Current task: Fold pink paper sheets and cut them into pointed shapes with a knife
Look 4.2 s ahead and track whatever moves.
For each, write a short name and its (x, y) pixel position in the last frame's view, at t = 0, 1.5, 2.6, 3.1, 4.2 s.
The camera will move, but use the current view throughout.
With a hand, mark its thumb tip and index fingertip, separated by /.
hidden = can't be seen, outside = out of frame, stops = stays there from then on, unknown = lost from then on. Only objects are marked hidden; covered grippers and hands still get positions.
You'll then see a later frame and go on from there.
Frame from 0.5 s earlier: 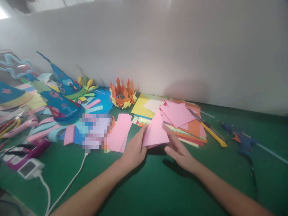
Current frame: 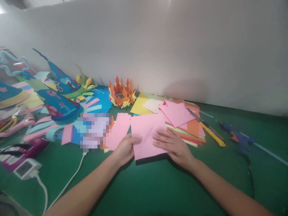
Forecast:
pink paper sheet: (149, 137) (150, 156) (152, 143) (159, 147) (158, 148)
left hand: (145, 139)/(146, 135) (148, 161)/(151, 145) (152, 143)/(147, 146) (156, 144)/(151, 143) (154, 142)/(147, 138)
right hand: (165, 145)/(153, 145) (162, 158)/(163, 160) (167, 141)/(160, 130) (159, 148)/(155, 145) (159, 145)/(155, 144)

